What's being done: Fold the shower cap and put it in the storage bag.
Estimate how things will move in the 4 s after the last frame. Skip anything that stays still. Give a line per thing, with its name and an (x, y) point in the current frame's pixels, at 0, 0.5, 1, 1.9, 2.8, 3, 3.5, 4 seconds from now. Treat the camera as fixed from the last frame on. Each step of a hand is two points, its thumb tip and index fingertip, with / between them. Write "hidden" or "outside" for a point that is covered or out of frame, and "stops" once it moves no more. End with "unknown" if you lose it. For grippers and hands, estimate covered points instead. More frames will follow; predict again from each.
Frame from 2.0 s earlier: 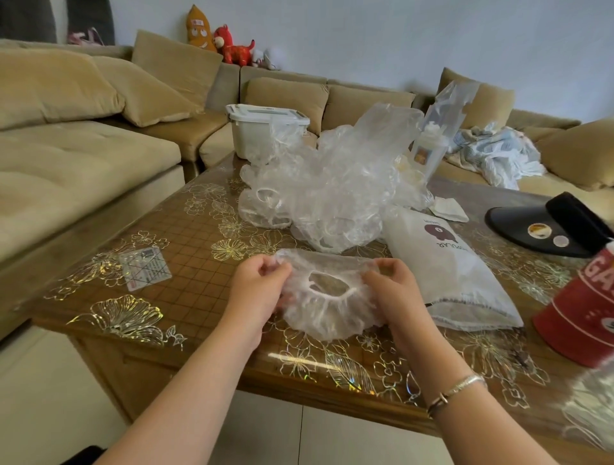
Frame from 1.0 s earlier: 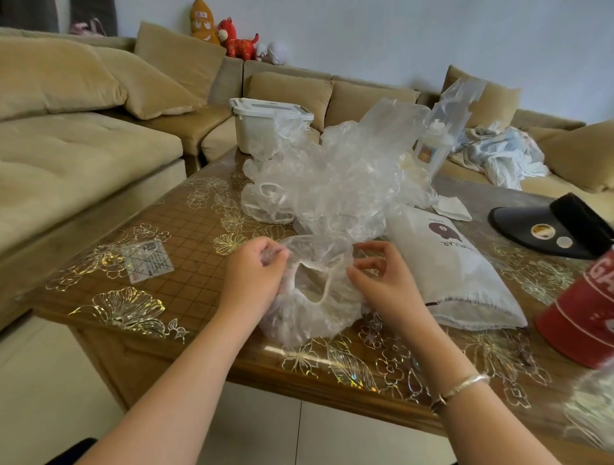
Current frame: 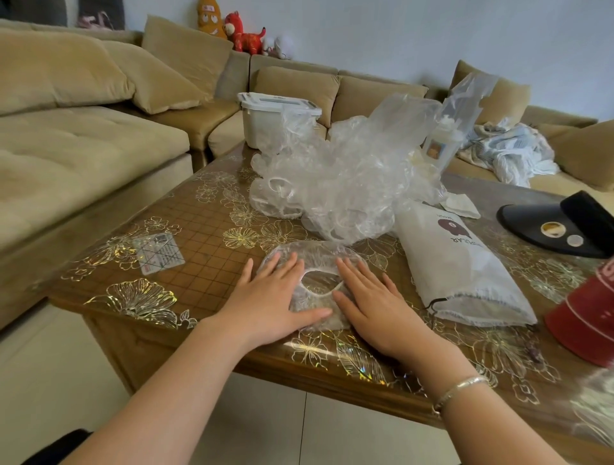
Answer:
clear plastic shower cap: (319, 283) (322, 279) (318, 267) (310, 265) (309, 243) (307, 253) (321, 265) (324, 270)
left hand: (331, 308)/(306, 251) (331, 328)/(314, 273) (274, 270)/(285, 279) (270, 248)/(260, 239) (275, 253)/(279, 255) (290, 269)/(294, 266) (308, 274)/(311, 277) (292, 291)/(320, 264)
right hand: (333, 290)/(335, 252) (344, 323)/(334, 278) (358, 282)/(348, 285) (353, 253)/(363, 246) (351, 257)/(370, 222) (328, 290)/(318, 246) (334, 292)/(328, 274) (333, 296)/(334, 297)

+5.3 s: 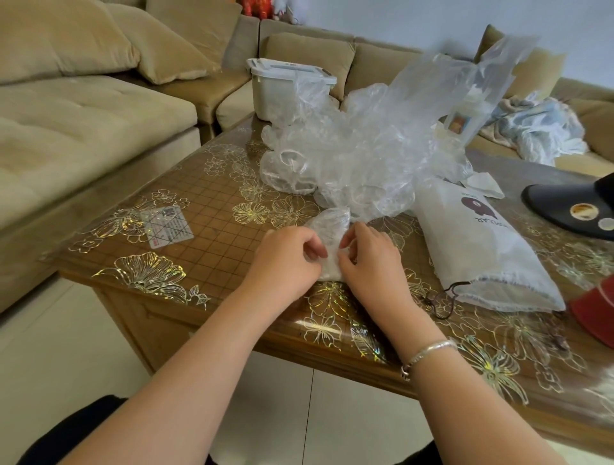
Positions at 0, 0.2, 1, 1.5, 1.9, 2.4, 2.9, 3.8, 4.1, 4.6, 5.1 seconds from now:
clear plastic shower cap: (330, 244) (328, 243) (327, 241) (324, 243) (325, 239) (346, 228) (452, 263) (503, 280) (491, 286) (465, 264) hidden
white drawstring storage bag: (486, 246) (486, 246) (486, 246) (486, 246) (486, 246) (486, 246) (486, 246) (494, 243) (491, 240) (486, 233) (472, 236)
left hand: (318, 260)/(333, 258) (316, 265)/(325, 257) (316, 264)/(323, 248) (300, 237)/(301, 238) (315, 235)/(297, 229) (334, 223)/(324, 210) (437, 241)/(423, 230) (489, 297)/(479, 271) (463, 263)/(464, 264) (468, 251)/(464, 259) (454, 261)/(447, 266)
right hand: (345, 251)/(344, 246) (350, 259)/(333, 244) (338, 265)/(326, 255) (342, 238)/(339, 245) (342, 230)/(344, 234) (366, 225)/(375, 209) (477, 268)/(479, 247) (552, 297)/(531, 291) (533, 300)/(512, 296) (469, 265)/(457, 254) (444, 273)/(441, 273)

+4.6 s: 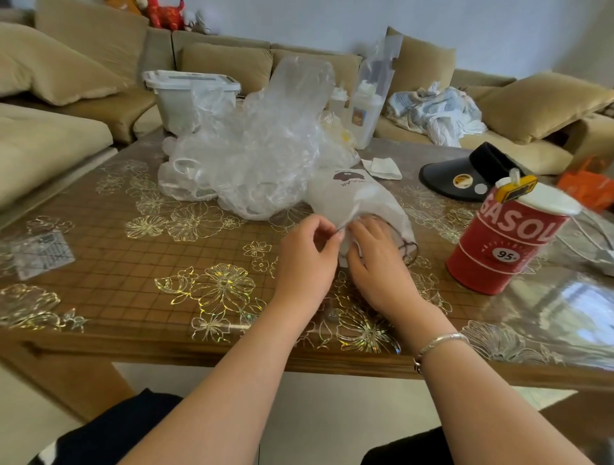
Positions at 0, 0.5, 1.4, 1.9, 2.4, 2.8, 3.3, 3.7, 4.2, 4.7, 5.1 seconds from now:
clear plastic shower cap: hidden hidden hidden hidden (257, 236) (238, 240) (235, 236) (233, 249) (223, 238) (218, 258) (226, 244)
left hand: (341, 229)/(338, 236) (334, 240)/(329, 246) (223, 232)/(237, 218) (186, 230)/(203, 216) (242, 230)/(238, 221) (213, 205)/(213, 206) (172, 200)/(171, 206) (191, 216)/(201, 224) (194, 210)/(198, 226) (167, 221)/(159, 242) (195, 235)/(183, 203)
right hand: (351, 242)/(343, 234) (341, 253)/(344, 254) (266, 218)/(257, 209) (274, 203)/(267, 182) (268, 214)/(265, 201) (249, 226)/(244, 240) (279, 204)/(279, 216) (274, 224)/(271, 221) (253, 212)/(242, 219) (276, 237)/(276, 230) (251, 203)/(261, 230)

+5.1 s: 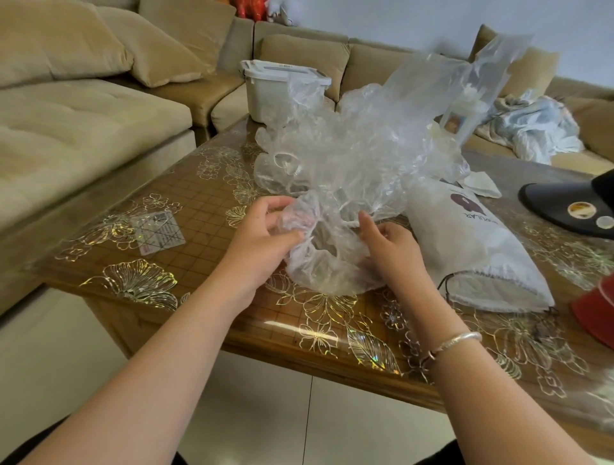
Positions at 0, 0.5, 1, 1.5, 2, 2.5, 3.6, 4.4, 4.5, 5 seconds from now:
clear plastic shower cap: (329, 248) (320, 264) (314, 248) (319, 260) (325, 261) (325, 253) (316, 253) (320, 257) (322, 254) (318, 267)
left hand: (304, 235)/(297, 201) (314, 242)/(303, 201) (269, 213)/(267, 231) (276, 217)/(266, 197) (315, 278)/(301, 233) (282, 231)/(273, 259) (311, 250)/(309, 222) (290, 233)/(292, 221) (299, 227)/(294, 217) (335, 232)/(332, 231)
right hand: (360, 210)/(360, 237) (337, 246)/(349, 260) (363, 227)/(365, 229) (365, 236)/(371, 219) (355, 299)/(347, 274) (365, 236)/(368, 260) (326, 255)/(323, 229) (344, 260)/(354, 258) (346, 254)/(355, 254) (352, 218)/(343, 210)

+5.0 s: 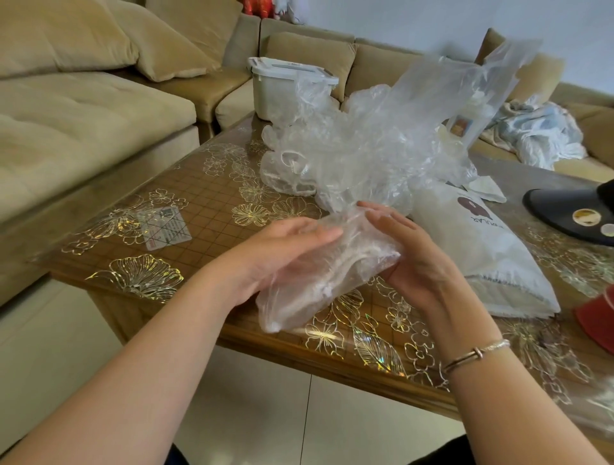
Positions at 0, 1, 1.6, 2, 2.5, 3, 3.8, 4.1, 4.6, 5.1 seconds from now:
clear plastic shower cap: (326, 268) (307, 262) (304, 246) (306, 241) (302, 239) (302, 232) (314, 239) (312, 241) (377, 233) (527, 278)
white drawstring storage bag: (484, 249) (484, 249) (484, 249) (484, 249) (484, 249) (484, 249) (484, 249) (484, 249) (484, 249) (475, 240)
left hand: (346, 233)/(340, 231) (292, 252)/(305, 244) (291, 241)/(300, 245) (301, 245)/(298, 233) (290, 241)/(287, 230) (317, 245)/(303, 232) (310, 236)/(311, 211) (306, 237)/(305, 214) (367, 222)/(355, 201) (476, 264)/(474, 271)
right hand: (362, 219)/(351, 211) (327, 284)/(321, 273) (313, 270)/(326, 278) (313, 246)/(333, 254) (304, 255)/(300, 251) (318, 254)/(311, 252) (322, 232)/(332, 221) (319, 236)/(327, 235) (396, 226)/(414, 197) (562, 293)/(546, 300)

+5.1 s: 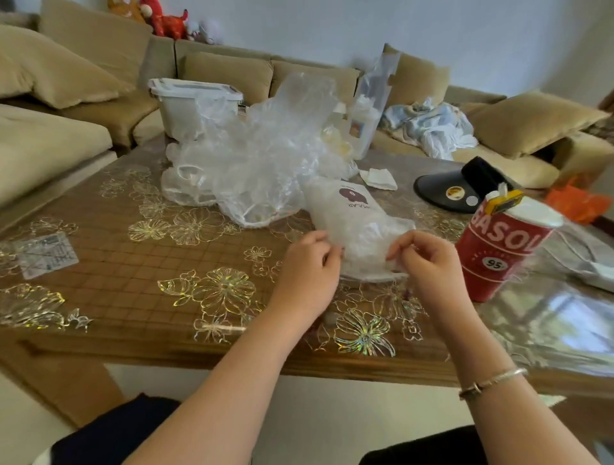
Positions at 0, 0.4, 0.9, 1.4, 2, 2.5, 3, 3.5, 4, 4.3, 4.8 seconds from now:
clear plastic shower cap: (377, 245) (352, 250) hidden hidden hidden hidden hidden hidden hidden hidden hidden
clear plastic shower cap: hidden hidden hidden hidden (240, 203) (231, 215) (260, 251) (255, 247) (242, 242) (236, 282) (227, 253)
left hand: (338, 241)/(345, 248) (331, 246)/(343, 232) (315, 261)/(333, 243) (323, 256)/(338, 246) (180, 222)/(197, 216) (223, 221)/(213, 208) (233, 223)/(241, 220) (223, 226)/(219, 225) (177, 189)/(193, 197) (139, 180)/(211, 233) (199, 217)/(196, 217)
right hand: (404, 253)/(389, 260) (350, 259)/(342, 243) (331, 256)/(331, 262) (369, 254)/(345, 255) (234, 234)/(234, 230) (241, 206)/(219, 209) (259, 229)/(260, 238) (272, 230)/(261, 235) (254, 218)/(261, 217) (244, 238)/(245, 227) (247, 205)/(256, 224)

